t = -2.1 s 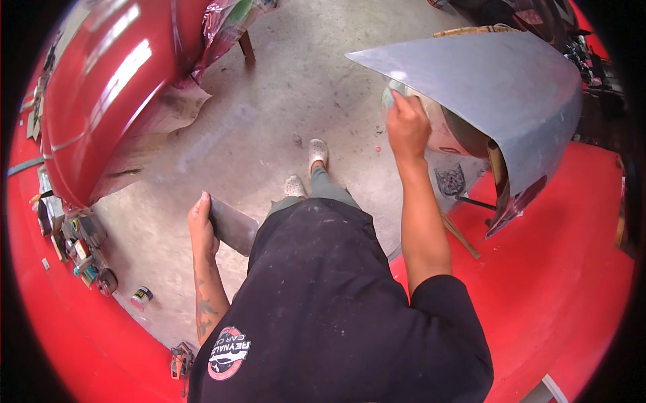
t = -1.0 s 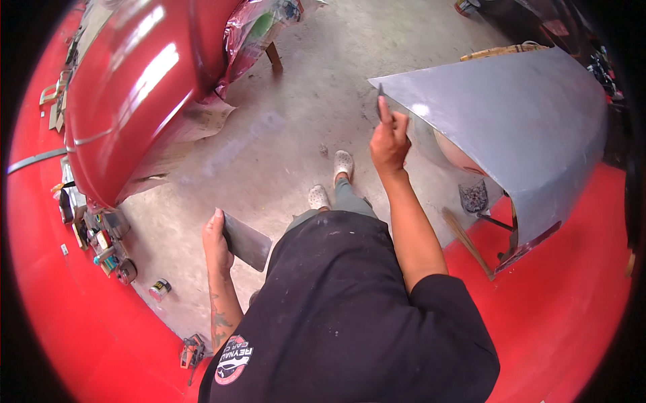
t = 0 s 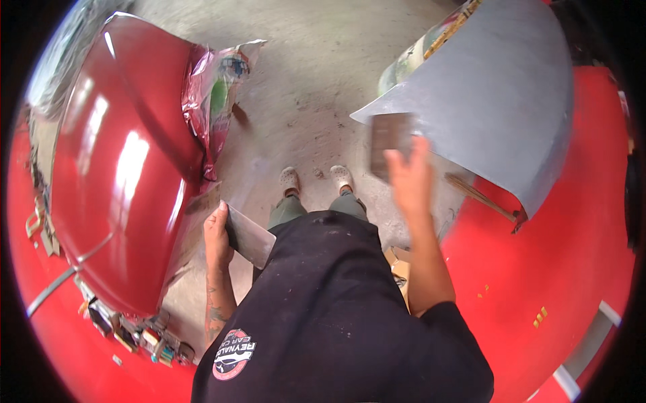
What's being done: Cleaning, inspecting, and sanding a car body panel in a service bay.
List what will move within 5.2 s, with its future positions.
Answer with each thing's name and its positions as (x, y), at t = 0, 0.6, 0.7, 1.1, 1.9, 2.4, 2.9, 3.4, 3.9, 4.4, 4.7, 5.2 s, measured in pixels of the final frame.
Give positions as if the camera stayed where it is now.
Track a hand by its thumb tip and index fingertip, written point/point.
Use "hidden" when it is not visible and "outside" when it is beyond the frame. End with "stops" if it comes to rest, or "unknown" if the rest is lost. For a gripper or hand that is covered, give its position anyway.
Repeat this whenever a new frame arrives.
larger rectangular metal putty spreader: (250, 237) (220, 217) (213, 216) (239, 196) (371, 152) (515, 112) (521, 82) (515, 60) (464, 50) (448, 52) stops
smaller rounded-corner metal putty spreader: (392, 144) (423, 94) (521, 137) (334, 132) (576, 185) (568, 215) (581, 186) (578, 136) (584, 142) (587, 142) (591, 150) (584, 143)
left hand: (220, 203)/(229, 217) (202, 182)/(212, 191) (198, 185)/(207, 195) (222, 168)/(229, 174) (352, 116)/(354, 116) (539, 110)/(553, 110) (544, 97)/(557, 109) (529, 54)/(533, 55) (482, 20)/(472, 18) (465, 10)/(454, 17) stops
right hand: (391, 151)/(416, 137) (428, 105)/(443, 99) (520, 126)/(533, 123) (334, 147)/(353, 137) (575, 188)/(578, 182) (567, 224)/(568, 215) (577, 185)/(576, 183) (572, 140)/(573, 137) (576, 143)/(576, 141) (580, 143)/(580, 140) (584, 149)/(584, 147) (577, 142)/(578, 139)

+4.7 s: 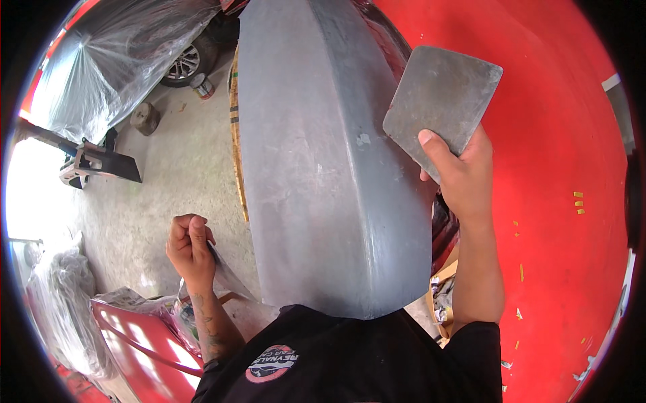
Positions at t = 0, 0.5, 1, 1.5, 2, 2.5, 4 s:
larger rectangular metal putty spreader: (229, 272) (229, 271) (228, 272) (245, 283) (260, 311) (270, 274) (469, 260)
smaller rounded-corner metal putty spreader: (442, 107) (425, 111) (421, 113) (427, 109) (422, 111) (473, 139) (511, 181)
left hand: (196, 216)/(202, 224) (195, 217)/(202, 224) (194, 217)/(200, 226) (210, 226)/(226, 239) (222, 267)/(244, 283) (224, 236)/(231, 231) (493, 214)/(482, 217)
right hand: (429, 132)/(432, 115) (413, 136)/(415, 116) (409, 138)/(411, 118) (415, 135)/(416, 119) (412, 136)/(413, 114) (468, 164)/(462, 147) (515, 188)/(486, 140)

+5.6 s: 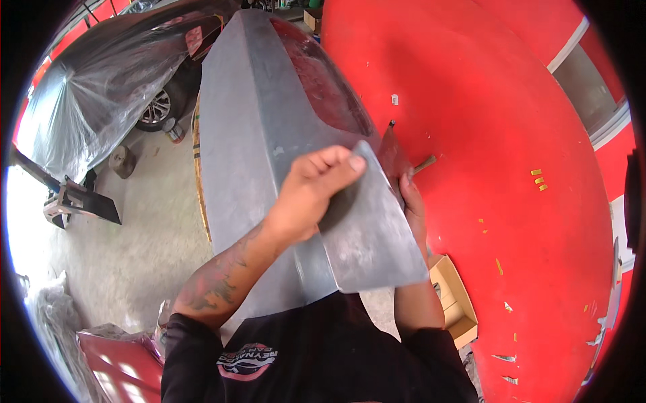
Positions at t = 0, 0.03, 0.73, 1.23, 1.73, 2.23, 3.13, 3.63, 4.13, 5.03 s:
larger rectangular metal putty spreader: (369, 224) (365, 216) (205, 164) (168, 246) (170, 254) stops
smaller rounded-corner metal putty spreader: (393, 163) (394, 162) (418, 148) (340, 122) (340, 121) (323, 125) (326, 114) (319, 120) (315, 120) (309, 123)
left hand: (360, 159)/(363, 175) (347, 149)/(353, 165) (144, 141)/(160, 134) (136, 240)/(141, 235) (139, 252)/(145, 246) (141, 253)/(147, 249) stops
right hand: (405, 174)/(385, 156) (405, 174)/(386, 156) (407, 159)/(413, 140) (331, 138)/(339, 116) (333, 135)/(341, 116) (316, 143)/(323, 115) (319, 131)/(324, 107) (311, 139)/(316, 112) stops

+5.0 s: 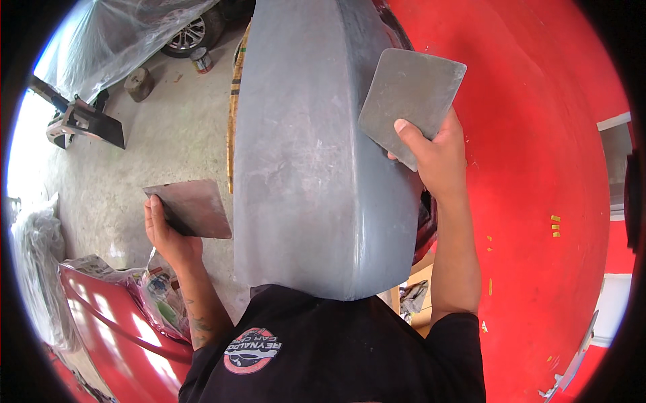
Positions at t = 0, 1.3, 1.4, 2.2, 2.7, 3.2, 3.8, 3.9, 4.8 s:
smaller rounded-corner metal putty spreader: (412, 103) (417, 104) (415, 100) (413, 94) (414, 92) (419, 93) (422, 100) (418, 91) (434, 89)
right hand: (410, 117)/(416, 93) (405, 122)/(407, 106) (406, 122)/(406, 105) (403, 119)/(403, 103) (402, 115)/(403, 106) (405, 113)/(407, 104) (409, 120)/(409, 113) (407, 115)/(406, 109) (419, 108)/(423, 98)

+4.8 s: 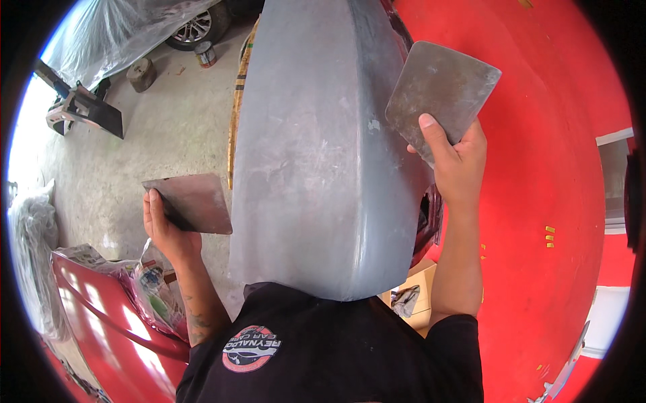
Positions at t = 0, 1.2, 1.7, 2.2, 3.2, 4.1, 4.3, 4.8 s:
smaller rounded-corner metal putty spreader: (442, 98) (428, 100) (431, 104) (429, 105) (426, 102) (421, 102) (425, 106) (432, 79)
left hand: (151, 193)/(160, 192) (150, 194)/(158, 192) (149, 193)/(157, 191) (149, 195)/(157, 194) (152, 191)/(161, 190) (155, 187)/(165, 185) (158, 183)/(166, 181) (160, 181)/(168, 180)
right hand: (427, 115)/(430, 106) (417, 118)/(419, 107) (419, 119)/(423, 106) (418, 118)/(422, 104) (414, 116)/(419, 105) (413, 120)/(415, 105) (416, 121)/(418, 107) (440, 92)/(448, 78)

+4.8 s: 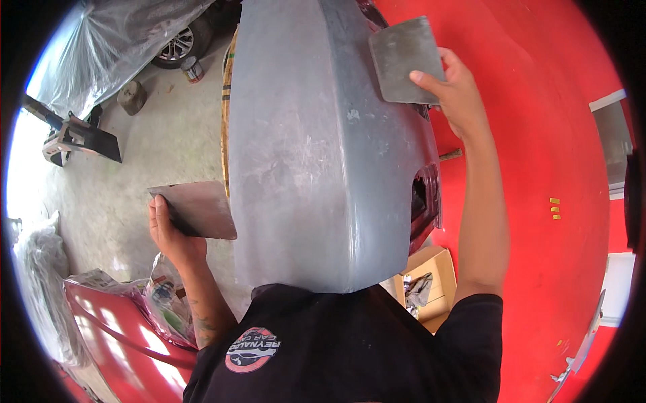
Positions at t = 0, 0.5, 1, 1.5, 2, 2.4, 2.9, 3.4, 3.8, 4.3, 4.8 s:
larger rectangular metal putty spreader: (198, 209) (261, 208) (465, 214) (466, 233) (499, 213) (196, 133) (139, 224) (160, 228) (160, 231) (163, 234) (163, 238)
smaller rounded-corner metal putty spreader: (407, 62) (498, 144) (452, 270) (462, 247) (428, 271) (460, 209) (431, 156) (438, 148) (432, 145) (434, 148) (424, 142)
left hand: (157, 199)/(165, 196) (216, 199)/(214, 183) (460, 225)/(459, 213) (460, 237)/(460, 230) (507, 181)/(493, 182) (156, 100)/(176, 85) (116, 223)/(123, 202) (131, 226)/(139, 208) (129, 234)/(138, 216) (134, 235)/(141, 216) (134, 241)/(141, 224)
right hand: (416, 74)/(423, 59) (503, 159)/(502, 138) (457, 268)/(466, 258) (457, 250)/(467, 243) (454, 235)/(446, 227) (467, 211)/(467, 202) (439, 159)/(442, 138) (443, 152)/(442, 129) (439, 151)/(438, 126) (440, 154)/(438, 129) (437, 146)/(434, 127)

